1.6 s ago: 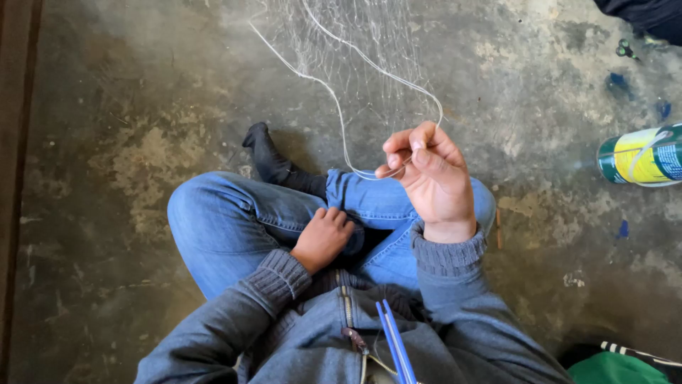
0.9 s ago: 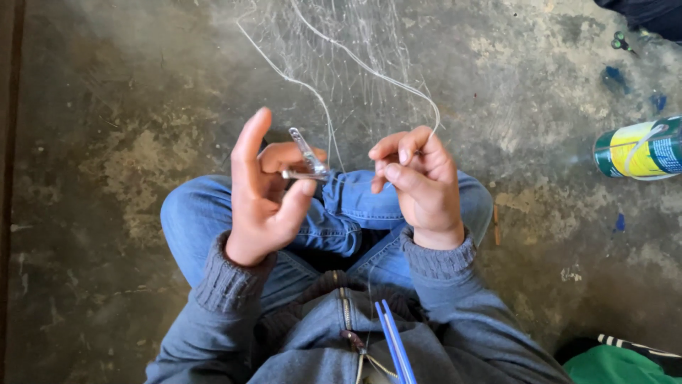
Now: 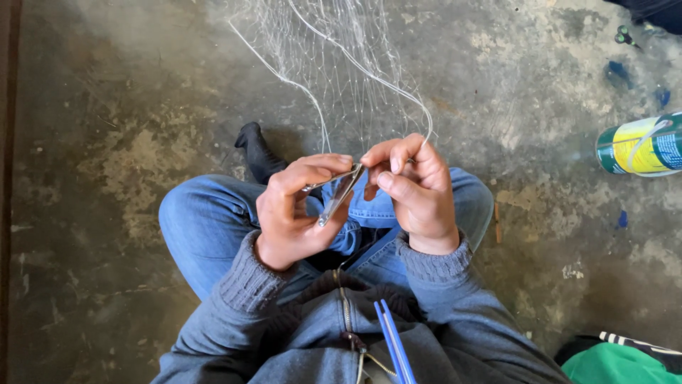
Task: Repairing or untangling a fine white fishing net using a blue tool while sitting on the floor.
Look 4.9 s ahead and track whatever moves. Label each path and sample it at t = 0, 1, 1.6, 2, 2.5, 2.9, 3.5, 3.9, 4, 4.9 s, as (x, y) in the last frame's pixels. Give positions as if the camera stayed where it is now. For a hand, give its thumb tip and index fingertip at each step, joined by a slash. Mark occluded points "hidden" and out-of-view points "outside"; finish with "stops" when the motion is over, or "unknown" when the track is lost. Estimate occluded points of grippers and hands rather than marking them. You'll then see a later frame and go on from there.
white fishing net with edge cord: (341, 75) (343, 76) (387, 61) (376, 72) (378, 69) (369, 74) (351, 71) (347, 73) (344, 73) (356, 77)
blue netting needle: (395, 343) (395, 343) (395, 343) (395, 343) (330, 310) (67, 270) (370, 153) (374, 150) (397, 155) (379, 260)
metal nail clipper: (337, 190) (315, 184) (346, 230) (343, 230) (336, 229) (326, 228) stops
left hand: (355, 192)/(328, 177) (332, 184)/(308, 179) (336, 229)/(340, 222) (339, 231)/(336, 199) (306, 311)/(341, 256) (113, 273)/(85, 232) (359, 156)/(373, 148) (360, 161)/(363, 126) (387, 159)/(395, 139) (341, 278)/(369, 267)
right hand: (381, 178)/(400, 172) (382, 178)/(398, 170) (459, 121)/(450, 106) (454, 132)/(445, 121) (453, 145)/(445, 141) (444, 151)/(435, 149) (436, 171)/(421, 171) (423, 171)/(413, 171) (413, 173)/(406, 178) (470, 175)/(417, 157)

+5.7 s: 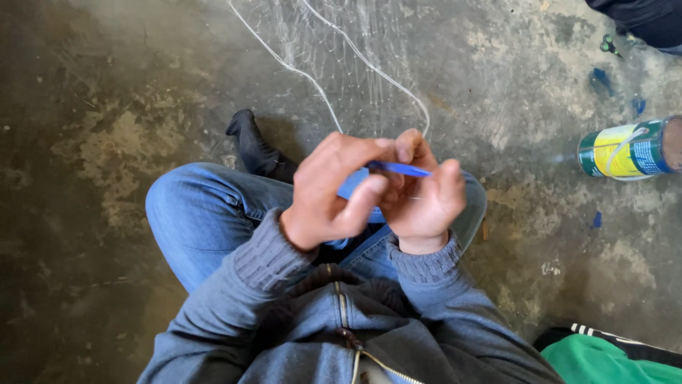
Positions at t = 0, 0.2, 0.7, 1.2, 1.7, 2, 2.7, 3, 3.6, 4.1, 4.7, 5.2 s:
white fishing net with edge cord: (346, 64) (350, 66) (370, 65) (371, 61) (376, 65) (371, 66) (381, 68) (387, 67) (376, 63) (344, 57) (368, 64) (369, 67)
blue netting needle: (384, 166) (388, 185) (69, 338) (73, 344) (187, 225) (190, 221) (166, 326) (133, 302) (334, 261) (380, 153) (90, 95) (327, 236)
left hand: (384, 181)/(391, 150) (377, 174)/(397, 171) (111, 333)/(169, 276) (112, 341)/(113, 314) (204, 229)/(204, 215) (210, 225)/(209, 212) (151, 352)/(149, 336) (172, 303)/(161, 279) (313, 240)/(342, 234) (381, 163)/(385, 131) (56, 96)/(58, 61) (322, 243)/(343, 223)
right hand: (458, 164)/(407, 159) (425, 169)/(411, 160) (408, 151)/(417, 140) (420, 136)/(434, 141) (436, 140)/(429, 139) (433, 146)/(431, 138) (423, 148)/(437, 144) (423, 149)/(448, 145) (407, 131)/(427, 143) (391, 140)/(405, 145) (408, 139)/(418, 139) (420, 136)/(434, 135)

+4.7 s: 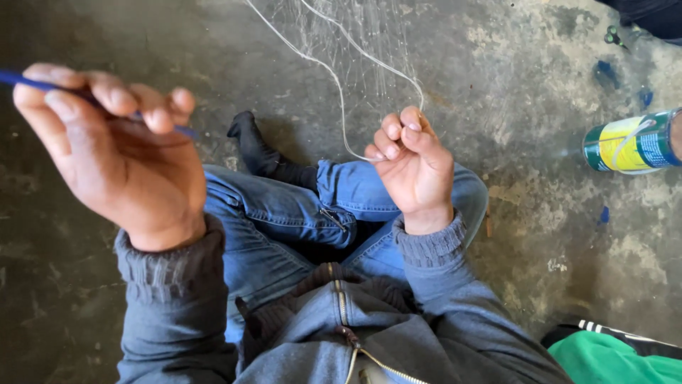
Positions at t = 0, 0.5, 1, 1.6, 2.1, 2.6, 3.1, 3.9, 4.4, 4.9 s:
white fishing net with edge cord: (362, 62) (364, 65) (348, 58) (347, 72) (321, 76) (322, 79) (332, 77) (347, 72) (377, 69) (362, 60)
blue netting needle: (91, 99) (327, 235) (301, 122) (298, 156) (297, 163) (285, 164) (289, 162) (300, 164) (285, 144) (376, 144)
left hand: (56, 101)/(57, 67) (322, 241)/(342, 220) (328, 121)/(338, 108) (330, 154)/(329, 149) (330, 161)/(328, 159) (313, 161)/(313, 157) (316, 159)/(319, 151) (328, 157)/(328, 149) (287, 156)/(298, 144) (365, 138)/(365, 128)
right hand: (404, 135)/(414, 135) (417, 132)/(431, 131) (423, 136)/(432, 134) (427, 114)/(438, 117) (410, 125)/(399, 100) (434, 144)/(427, 140) (442, 134)/(442, 120) (451, 130)/(441, 138) (458, 132)/(443, 150) (446, 148)/(429, 166)

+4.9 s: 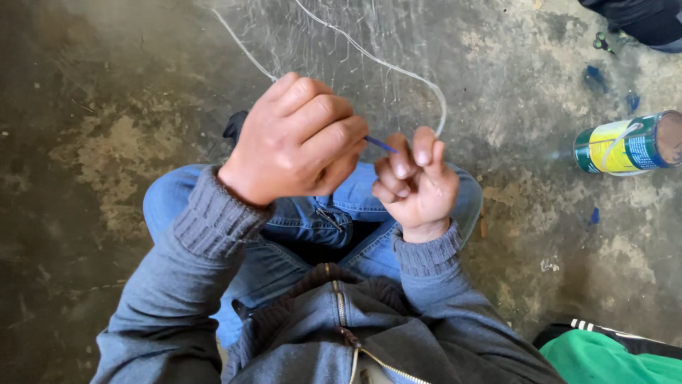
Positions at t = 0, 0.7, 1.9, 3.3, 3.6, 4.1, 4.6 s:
white fishing net with edge cord: (357, 59) (371, 61) (375, 64) (365, 60) (363, 67) (354, 66) (352, 67)
blue netting needle: (371, 141) (398, 251) (351, 172) (359, 217) (380, 294) (378, 303) (381, 294)
left hand: (360, 134)/(359, 125) (403, 296)/(415, 298) (369, 145)/(373, 148) (353, 212)/(369, 210) (395, 316)/(389, 322) (365, 307)/(386, 294) (380, 304)/(394, 297)
right hand: (439, 146)/(422, 164) (457, 146)/(436, 146) (458, 152)/(441, 149) (445, 152)/(433, 149) (451, 152)/(428, 157) (448, 152)/(424, 158) (445, 154)/(421, 158)

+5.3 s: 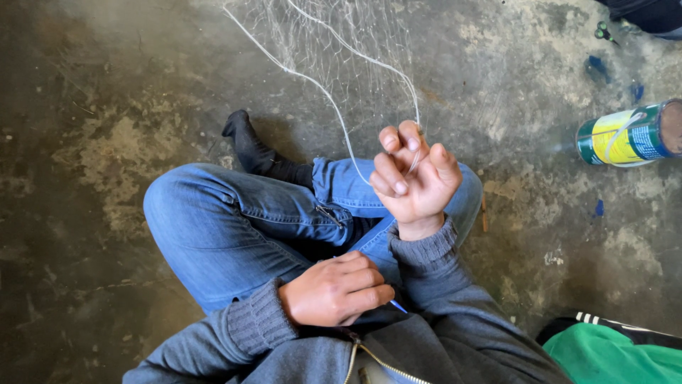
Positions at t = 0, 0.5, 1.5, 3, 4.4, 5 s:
white fishing net with edge cord: (346, 66) (344, 62) (347, 56) (327, 57) (339, 57) (318, 59)
blue netting needle: (382, 294) (412, 328) (441, 323) (289, 212) (359, 290) (347, 135)
left hand: (379, 301)/(391, 294) (399, 328)/(423, 318) (431, 322)/(446, 312) (290, 200)/(299, 194) (362, 290)/(379, 283) (342, 134)/(338, 124)
right hand: (436, 147)/(415, 152) (381, 167)/(402, 147) (366, 162)/(397, 149) (378, 111)/(368, 101) (363, 143)/(370, 137) (402, 125)/(396, 151)

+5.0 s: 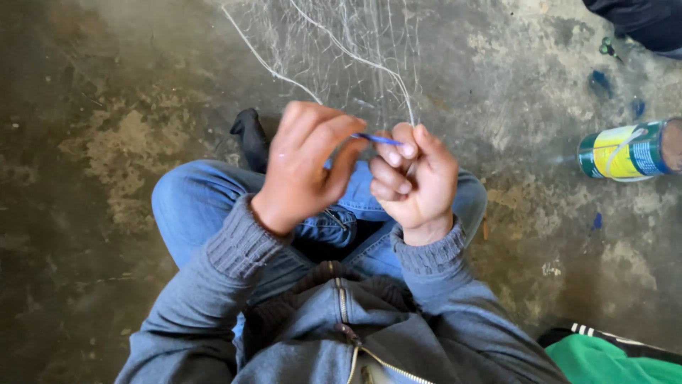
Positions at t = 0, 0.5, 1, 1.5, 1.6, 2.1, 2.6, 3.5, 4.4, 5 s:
white fishing net with edge cord: (341, 62) (356, 61) (356, 64) (341, 66) (335, 69) (338, 76) (344, 76) (355, 72) (352, 77) (383, 72)
blue netting needle: (368, 138) (178, 169) (341, 160) (320, 129) (319, 137) (318, 141) (339, 149) (306, 135) (309, 133) (396, 265)
left hand: (362, 137)/(359, 127) (209, 165)/(195, 150) (348, 161)/(346, 165) (316, 126)/(322, 120) (317, 137)/(322, 132) (316, 141)/(323, 136) (340, 148)/(343, 143) (304, 133)/(310, 130) (308, 129)/(310, 126) (395, 264)/(405, 261)
right hand: (420, 130)/(412, 155) (419, 124)/(396, 109) (410, 125)/(399, 119) (421, 91)/(417, 91) (416, 90)/(410, 93) (441, 133)/(431, 137) (438, 128)/(430, 126) (439, 127)/(431, 128) (439, 130)/(432, 129) (444, 129)/(435, 129)

